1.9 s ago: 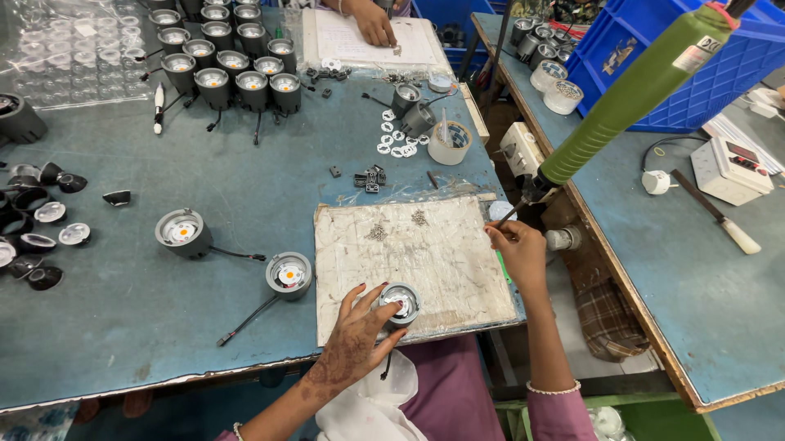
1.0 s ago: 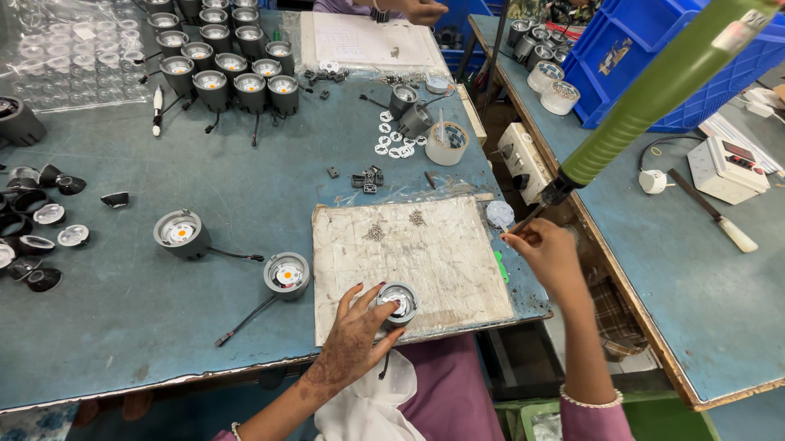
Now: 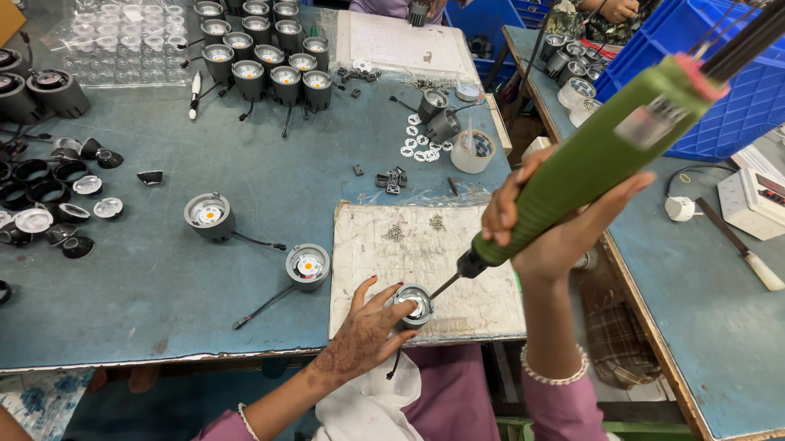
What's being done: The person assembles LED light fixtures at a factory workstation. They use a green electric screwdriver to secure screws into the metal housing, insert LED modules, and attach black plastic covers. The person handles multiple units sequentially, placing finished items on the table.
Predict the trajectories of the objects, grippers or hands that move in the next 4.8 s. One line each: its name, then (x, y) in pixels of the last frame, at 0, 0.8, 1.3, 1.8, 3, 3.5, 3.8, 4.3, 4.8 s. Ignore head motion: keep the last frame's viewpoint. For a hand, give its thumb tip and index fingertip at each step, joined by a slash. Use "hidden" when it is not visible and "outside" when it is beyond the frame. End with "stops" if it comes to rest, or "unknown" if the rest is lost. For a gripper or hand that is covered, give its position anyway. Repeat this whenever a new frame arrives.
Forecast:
green electric screwdriver: (586, 165) (520, 195) (511, 198) (584, 150) (494, 145) (502, 143) (514, 139) (536, 138) (552, 141)
left hand: (413, 336)/(413, 303) (414, 336)/(413, 304) (414, 336)/(414, 304) (413, 337)/(413, 306) (414, 335)/(411, 299) (415, 329)/(404, 288) (391, 254)/(384, 237) (414, 254)/(415, 252) (413, 269)/(417, 262)
right hand: (651, 195)/(528, 196) (576, 215)/(482, 203) (569, 214)/(478, 204) (649, 182)/(536, 167) (524, 157)/(475, 145) (534, 154)/(482, 144) (551, 155)/(489, 140) (588, 159)/(504, 143) (611, 164)/(511, 155)

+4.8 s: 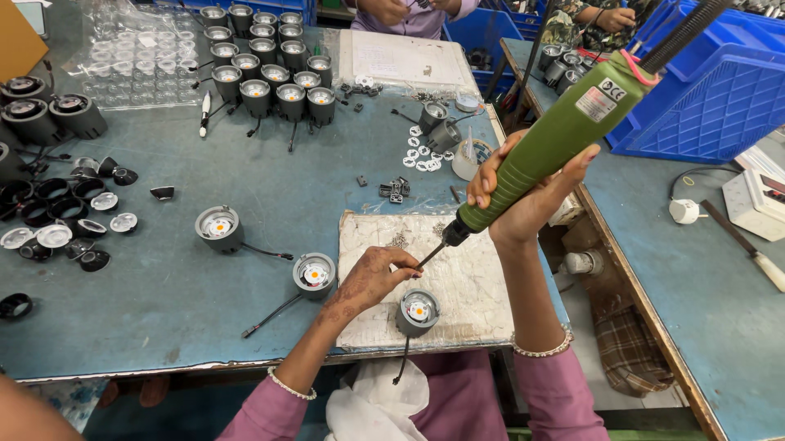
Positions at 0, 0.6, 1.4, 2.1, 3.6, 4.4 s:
green electric screwdriver: (546, 147) (554, 151) (565, 165) (564, 170) (594, 146) (594, 146)
left hand: (417, 275)/(421, 269) (420, 288)/(421, 283) (428, 354)/(421, 304) (411, 347)/(420, 319) (406, 346)/(420, 317) (409, 344)/(418, 311)
right hand: (602, 166)/(507, 161) (615, 167)/(513, 167) (629, 182)/(524, 191) (628, 190)/(522, 197) (436, 343)/(431, 310) (436, 338)/(429, 316)

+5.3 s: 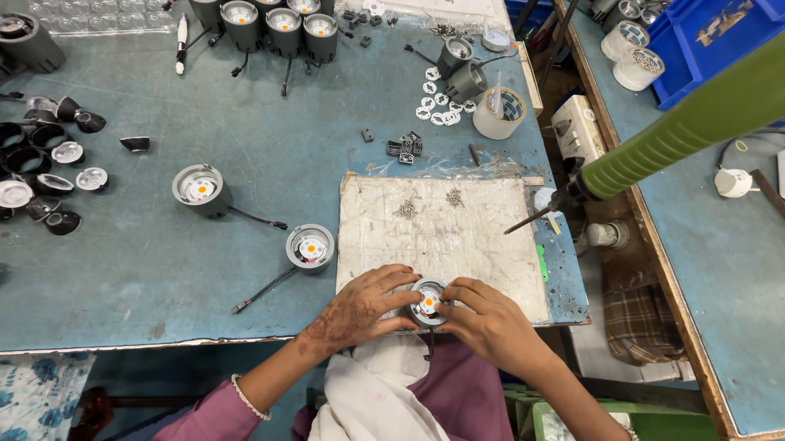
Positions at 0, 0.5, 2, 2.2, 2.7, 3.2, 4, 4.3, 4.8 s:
green electric screwdriver: (689, 132) (689, 132) (713, 96) (700, 94) (588, 244) (566, 248) (550, 250) (547, 242) (588, 256)
left hand: (414, 332)/(420, 298) (416, 333)/(428, 298) (408, 342)/(423, 313) (411, 344)/(421, 314) (414, 339)/(423, 311) (413, 337)/(426, 311) (415, 334)/(426, 311) (415, 335)/(429, 309) (415, 340)/(421, 312)
right hand: (445, 331)/(439, 308) (444, 331)/(439, 307) (753, 119)/(726, 56) outside/(671, 76) (721, 273)/(552, 230) (672, 280)/(527, 236) (507, 259)/(510, 232) (471, 256)/(503, 239) (528, 221)/(544, 217)

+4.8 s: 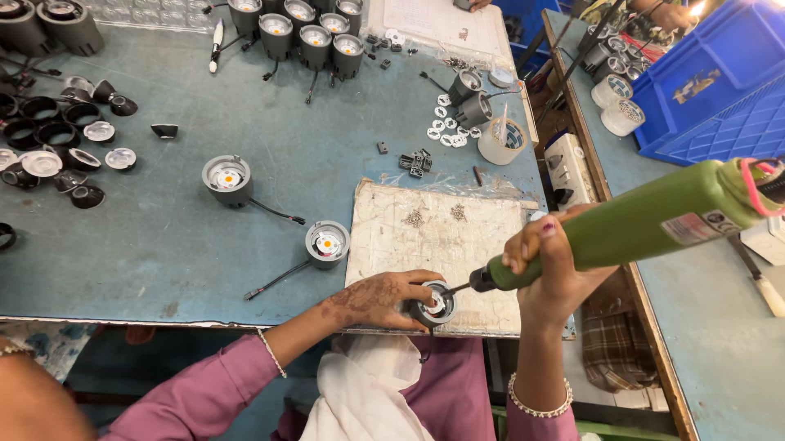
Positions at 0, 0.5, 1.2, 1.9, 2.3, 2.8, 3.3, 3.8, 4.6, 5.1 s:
green electric screwdriver: (617, 230) (592, 208) (557, 176) (680, 170) (749, 160) stops
gray LED housing with black cable: (433, 304) (433, 303) (434, 305) (431, 313) (430, 321) (436, 325) (450, 300) (438, 286) stops
left hand: (422, 335)/(428, 311) (421, 333)/(428, 309) (422, 332)/(429, 309) (425, 337)/(439, 294) (423, 342)/(435, 303) (430, 358)/(436, 330) (446, 315)/(452, 276) (440, 313)/(452, 263) (449, 304)/(456, 281) (454, 307)/(457, 282)
right hand: (547, 222)/(559, 221) (533, 211)/(540, 217) (500, 226)/(505, 208) (640, 164)/(629, 174) (488, 307)/(507, 269) (438, 357)/(461, 308) (477, 308)/(453, 310) (460, 301)/(469, 273) (449, 321)/(443, 312) (407, 159)/(427, 166)

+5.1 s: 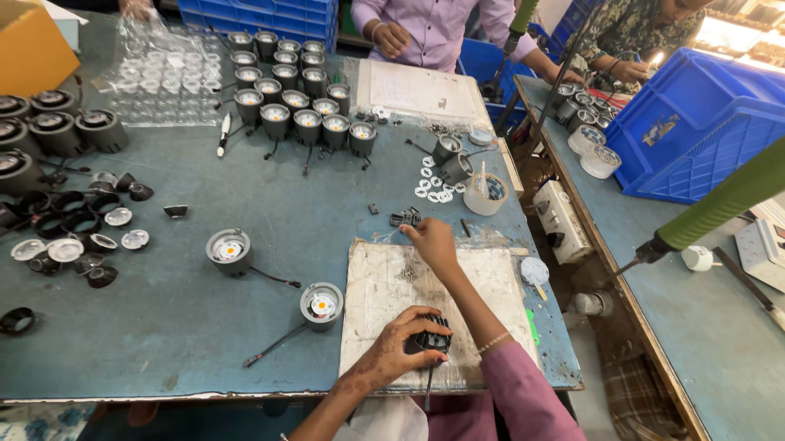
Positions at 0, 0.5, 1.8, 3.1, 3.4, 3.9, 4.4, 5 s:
small black plastic cover: (406, 225) (428, 239) (434, 338) stops
left hand: (445, 361)/(447, 334) (443, 363)/(446, 333) (447, 367)/(443, 328) (429, 349)/(434, 332) stops
right hand: (392, 220)/(412, 224) (415, 242)/(418, 225) (442, 350)/(439, 340) (440, 287)/(435, 279) (420, 279)/(419, 272) (445, 313)/(445, 307) (448, 342)/(445, 332) (418, 272)/(417, 265)

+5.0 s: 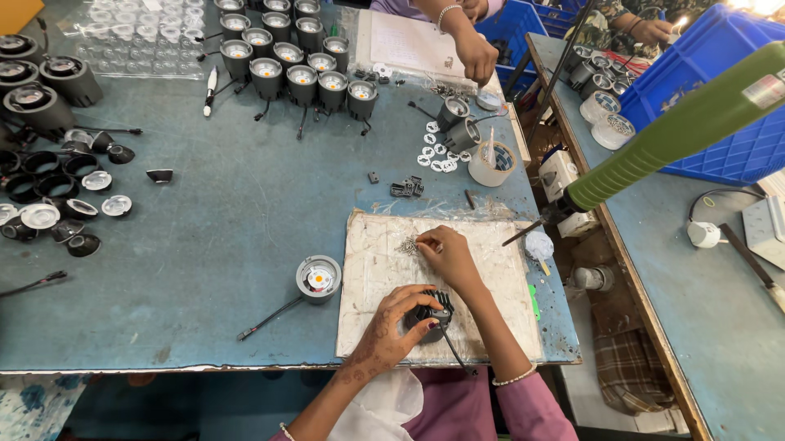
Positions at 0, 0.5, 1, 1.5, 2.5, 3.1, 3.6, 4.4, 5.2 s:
green electric screwdriver: (672, 132) (672, 132) (672, 132) (672, 132) (593, 171) (551, 165) (592, 182) (594, 180) (564, 175)
gray LED housing with black cable: (428, 317) (427, 316) (423, 318) (427, 318) (427, 316) (427, 317) (433, 314) (440, 310) (442, 308)
left hand: (434, 324)/(436, 309) (433, 324)/(435, 309) (433, 324)/(434, 304) (432, 328)/(436, 311) (433, 329)/(437, 312) (433, 333)/(437, 316) (437, 328)/(445, 306) (455, 340)/(451, 299) (456, 338)/(450, 298)
right hand: (420, 245)/(419, 238) (441, 280)/(440, 276) (437, 318)/(436, 306) (634, 190)/(758, 198) (524, 189)/(528, 201) (504, 205)/(504, 194) (534, 209)/(540, 194) (534, 203)/(539, 196) (506, 203)/(514, 198)

